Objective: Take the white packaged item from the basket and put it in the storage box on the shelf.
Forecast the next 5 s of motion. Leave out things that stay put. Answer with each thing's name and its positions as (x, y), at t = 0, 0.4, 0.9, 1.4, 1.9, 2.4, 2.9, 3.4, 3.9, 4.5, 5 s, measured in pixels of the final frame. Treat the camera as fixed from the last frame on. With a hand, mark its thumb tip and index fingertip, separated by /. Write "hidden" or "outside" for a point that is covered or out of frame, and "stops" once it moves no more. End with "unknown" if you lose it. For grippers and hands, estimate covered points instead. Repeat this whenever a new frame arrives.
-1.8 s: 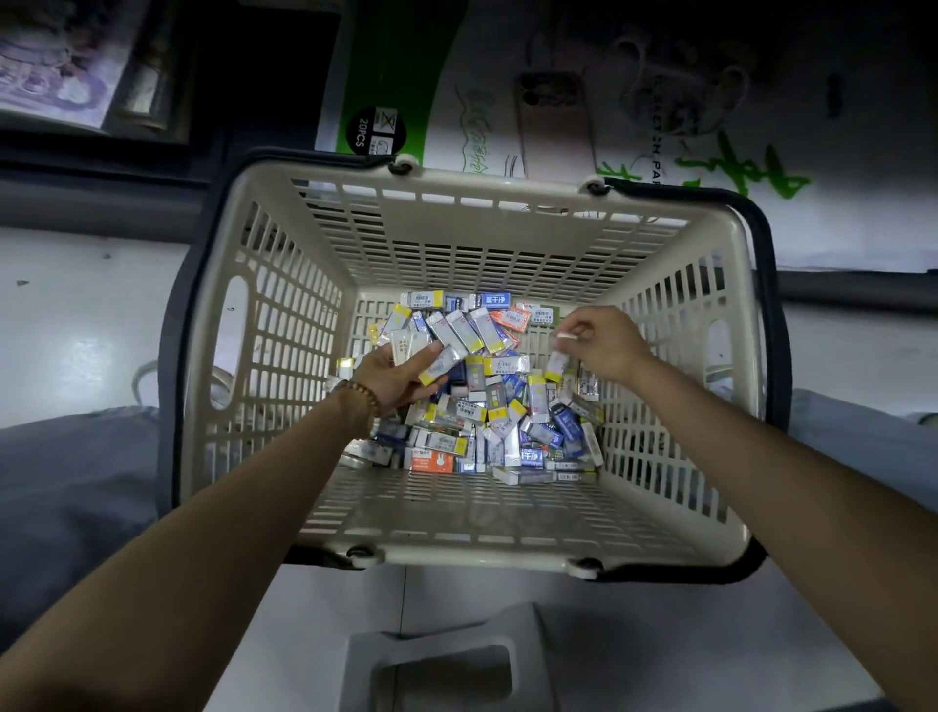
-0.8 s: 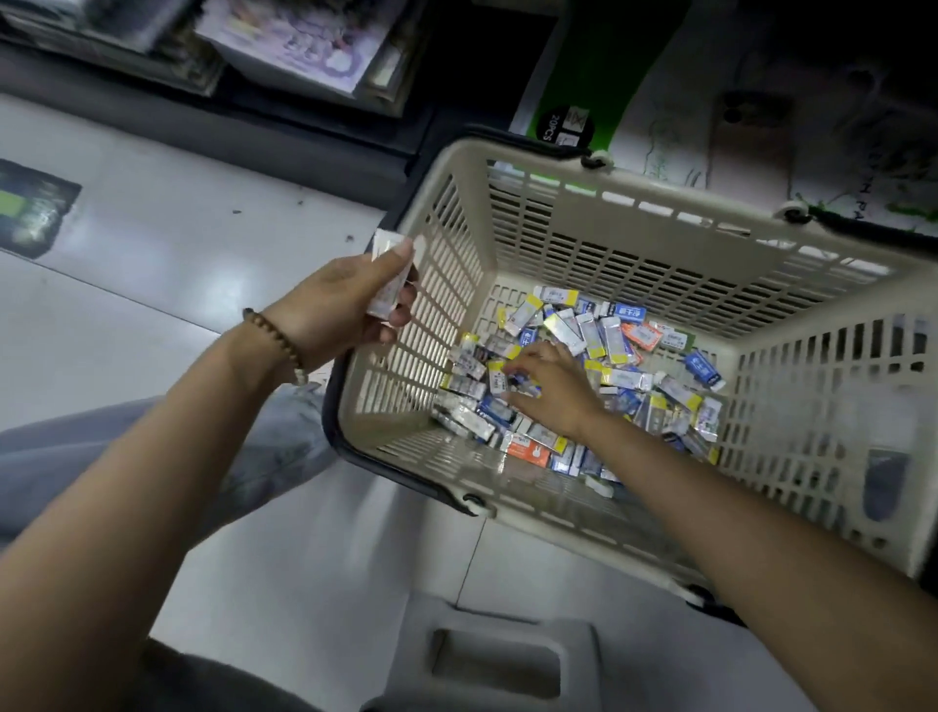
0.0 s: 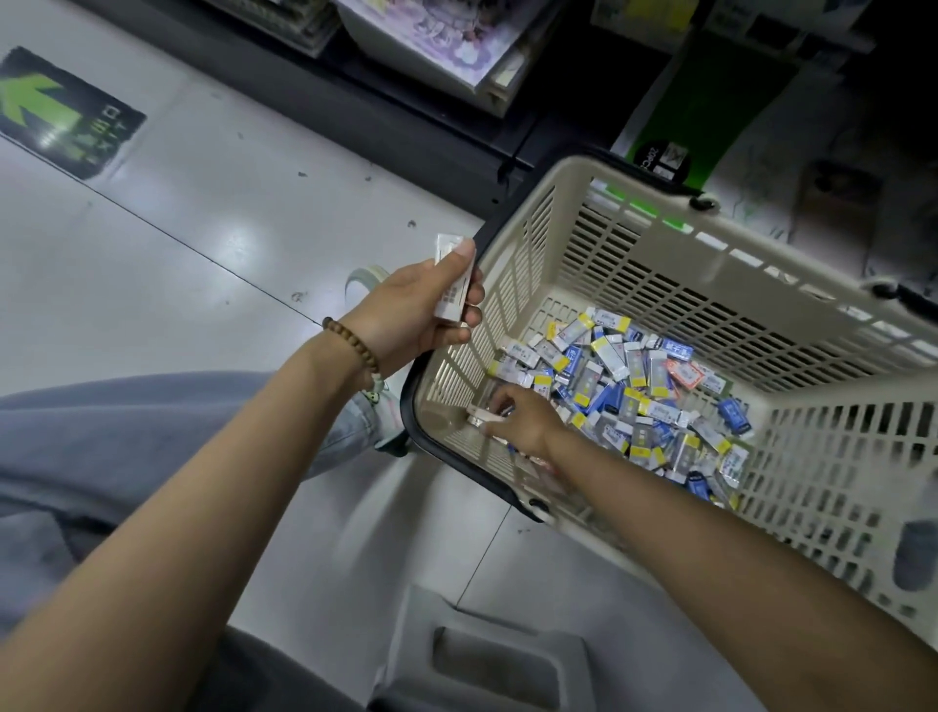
bunch of white packaged erasers: (453, 276) (456, 277) (547, 316) (557, 314) (504, 293) (436, 274) (438, 274) (453, 269) (505, 285) (567, 346) (534, 334)
pair of white packaged erasers: (485, 420) (491, 427) (609, 310) (608, 318) (534, 310) hidden hidden hidden hidden hidden hidden
white packaged eraser: hidden hidden hidden hidden hidden hidden hidden hidden (603, 355) (600, 371) (581, 361)
left hand: (475, 240)/(482, 278) (479, 238)/(484, 276) (571, 282)/(587, 308) (573, 277)/(594, 303) (537, 316)/(528, 294) (460, 280)/(451, 265) (460, 276)/(453, 264) (477, 276)/(473, 260) (547, 283)/(544, 284) (607, 369)/(590, 362) (582, 363)/(520, 339)
right hand: (481, 427)/(490, 411) (483, 431)/(495, 430) (619, 278)/(568, 322) (594, 270)/(590, 281) (546, 270)/(529, 264) (483, 429)/(487, 428) (516, 398)/(503, 404) (514, 359)/(525, 344) (621, 347)/(614, 337) (630, 358)/(622, 346) (667, 414)/(662, 402)

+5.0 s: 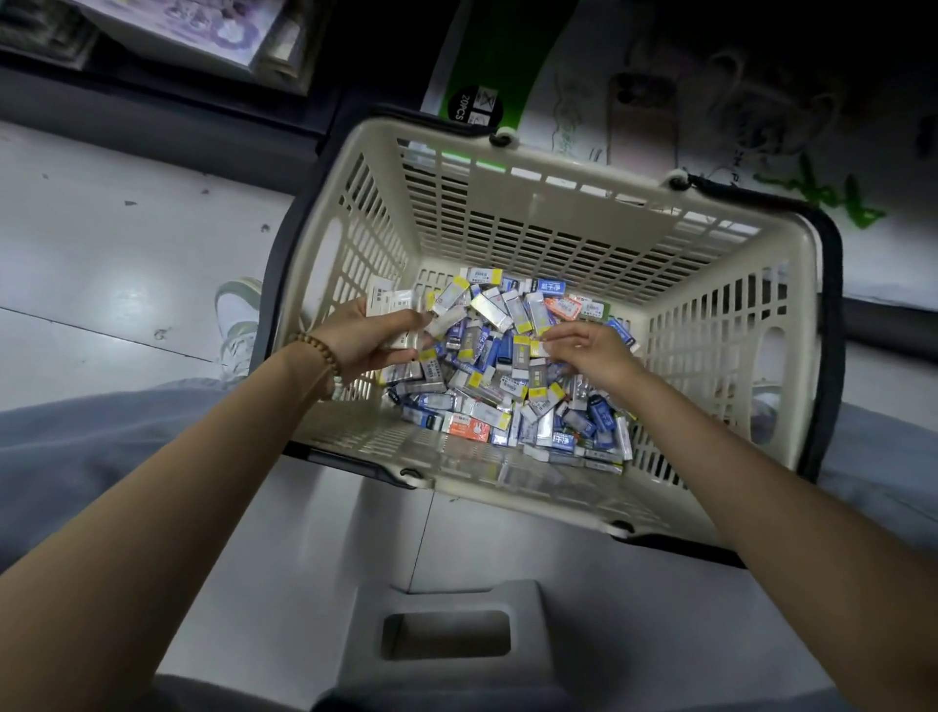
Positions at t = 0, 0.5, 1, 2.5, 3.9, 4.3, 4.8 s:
bunch of white packaged erasers: (391, 307) (382, 296) (362, 253) (532, 338) (468, 234) outside hidden
white packaged eraser: hidden hidden (430, 327) (618, 334) (631, 248) hidden hidden
left hand: (434, 322)/(389, 316) (431, 289)/(386, 302) (396, 246)/(402, 266) (573, 339)/(577, 348) (514, 246)/(506, 265) outside unknown
right hand: (546, 349)/(541, 339) (447, 334)/(447, 306) (440, 343)/(451, 341) (607, 289)/(582, 293) (614, 259)/(629, 215) unknown

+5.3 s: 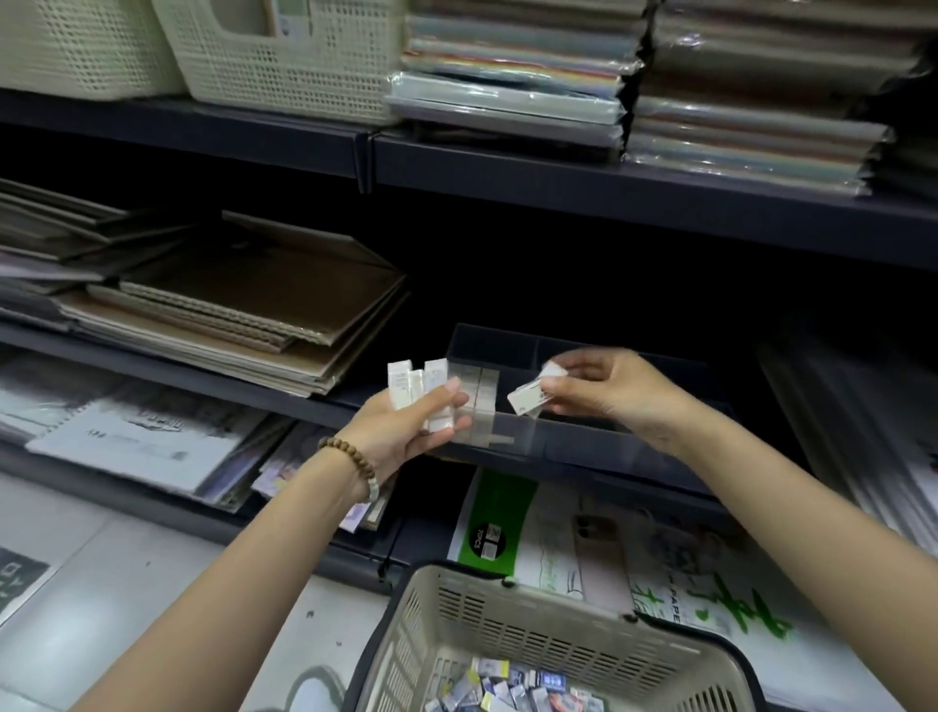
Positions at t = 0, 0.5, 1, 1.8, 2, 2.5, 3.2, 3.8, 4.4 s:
bunch of white packaged erasers: (421, 392) (419, 395) (424, 400) (451, 400) (462, 403) (445, 400) (445, 402) (444, 397) (435, 399)
white packaged eraser: (536, 389) (517, 381) (509, 383) (510, 394) hidden hidden hidden hidden hidden
small stack of white packaged erasers: hidden hidden hidden hidden (483, 393) (507, 402) (509, 418) (514, 401) (514, 390)
left hand: (459, 376)/(459, 386) (452, 384)/(452, 389) (458, 389)/(458, 394) (471, 407)/(480, 399) (484, 406)/(489, 399) (465, 392)/(475, 391) (479, 393)/(485, 392) (484, 400)/(474, 395) (460, 383)/(468, 393)
right hand: (541, 386)/(543, 371) (514, 389)/(512, 362) (502, 389)/(501, 363) (517, 370)/(509, 358) (500, 361)/(487, 366) (505, 394)/(496, 379) (514, 402)/(513, 400) (523, 392)/(527, 381) (510, 383)/(512, 357)

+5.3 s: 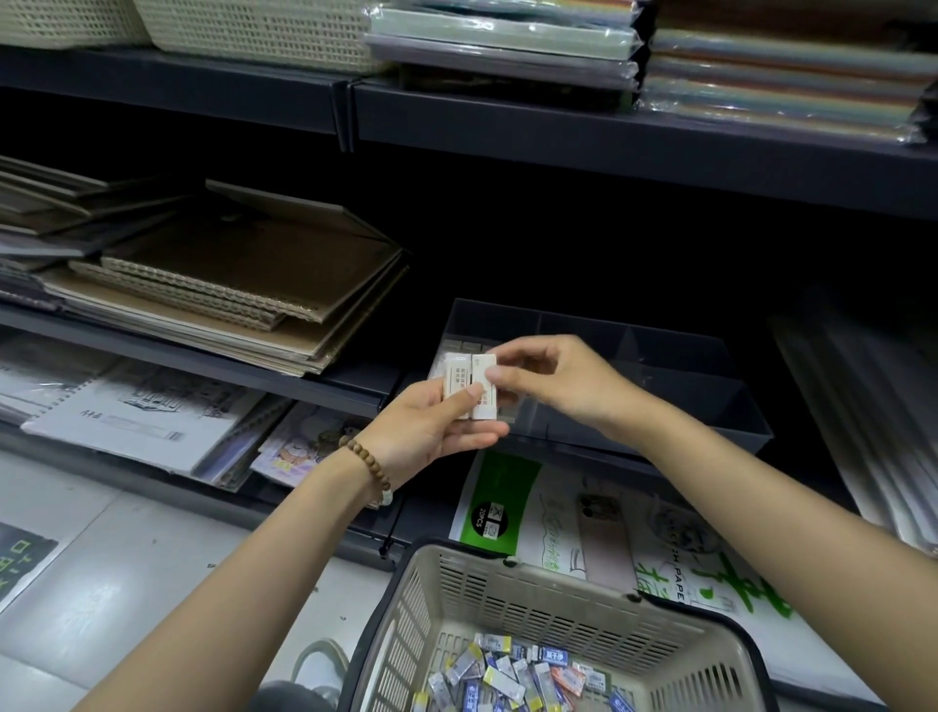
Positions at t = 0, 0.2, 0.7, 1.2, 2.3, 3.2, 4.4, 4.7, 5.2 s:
bunch of white packaged erasers: (459, 383) (444, 371) (515, 366) (510, 382) hidden hidden hidden hidden hidden
white packaged eraser: (484, 386) (534, 345) (562, 352) (540, 369) hidden hidden hidden hidden hidden
left hand: (480, 383)/(501, 382) (459, 362)/(476, 381) (513, 354)/(513, 340) (517, 371)/(518, 359) (511, 407)/(531, 372) (485, 394)/(451, 320) (470, 391)/(437, 320) (470, 392)/(439, 321) (466, 428)/(434, 355)
right hand: (489, 368)/(479, 365) (539, 330)/(523, 327) (560, 349)/(562, 336) (548, 350)/(548, 340) (542, 398)/(536, 365) (484, 387)/(525, 361) (492, 383)/(508, 369) (493, 374)/(508, 364) (530, 403)/(526, 358)

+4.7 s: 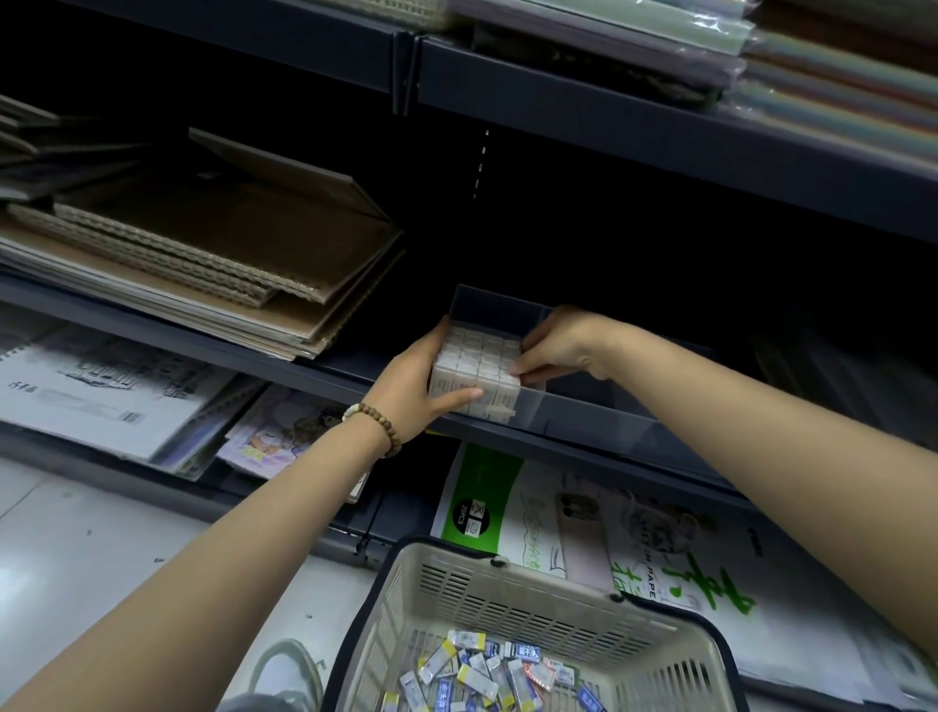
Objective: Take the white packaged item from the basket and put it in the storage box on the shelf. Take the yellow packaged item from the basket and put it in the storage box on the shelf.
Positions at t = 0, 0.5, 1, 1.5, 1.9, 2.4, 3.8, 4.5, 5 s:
bunch of yellow packaged erasers: hidden hidden hidden hidden (451, 683) (440, 688) (430, 682) (423, 674) (459, 657)
yellow packaged eraser: hidden hidden hidden hidden (497, 679) (493, 672) (481, 660) hidden hidden
small stack of yellow packaged erasers: hidden hidden hidden hidden outside outside outside outside (527, 671)
left hand: (483, 389)/(451, 313) (484, 428)/(449, 349) (471, 711)/(453, 680) (476, 688)/(479, 666) (456, 668)/(456, 670) (459, 673)/(432, 675) (449, 671)/(438, 677) (450, 665)/(431, 674) (476, 644)/(489, 656)
right hand: (507, 372)/(518, 362) (557, 406)/(551, 359) outside/(576, 707) (511, 689)/(521, 669) (521, 678)/(526, 669) (487, 679)/(495, 656) (481, 654)/(485, 644) outside/(454, 697) (523, 646)/(521, 632)

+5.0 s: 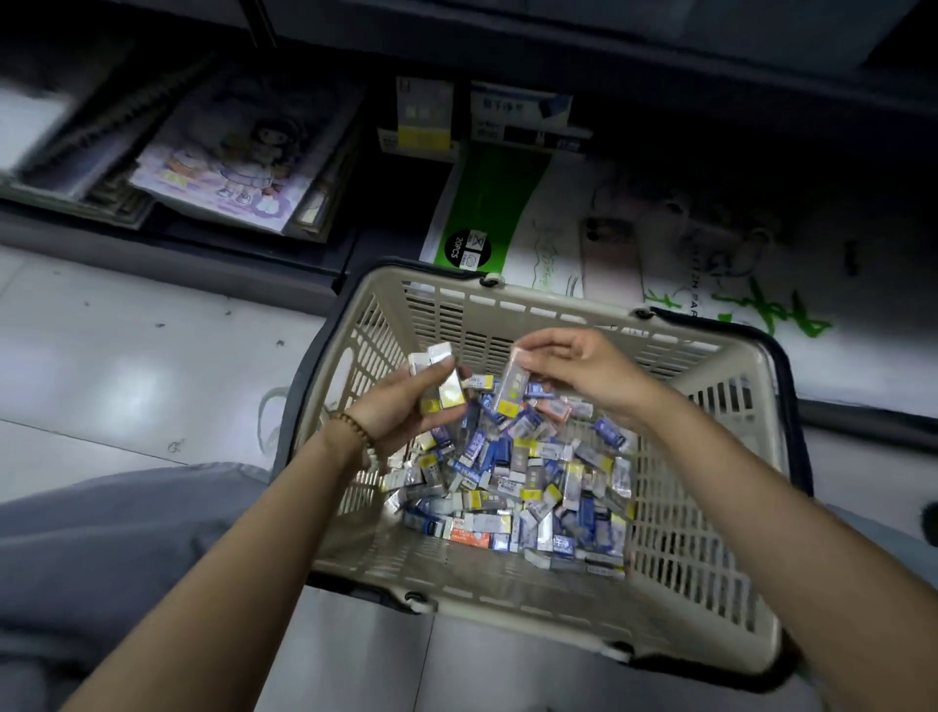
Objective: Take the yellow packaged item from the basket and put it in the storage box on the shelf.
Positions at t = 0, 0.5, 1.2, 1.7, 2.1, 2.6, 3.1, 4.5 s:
bunch of yellow packaged erasers: (438, 377) (446, 247) outside outside outside outside outside hidden
small stack of yellow packaged erasers: (513, 383) (489, 251) outside outside outside (526, 13) (518, 45) outside
left hand: (456, 363)/(476, 377) (496, 277)/(519, 257) outside outside outside outside outside (476, 446)/(471, 441)
right hand: (513, 364)/(511, 349) (476, 188)/(486, 168) outside outside outside outside outside (582, 481)/(590, 473)

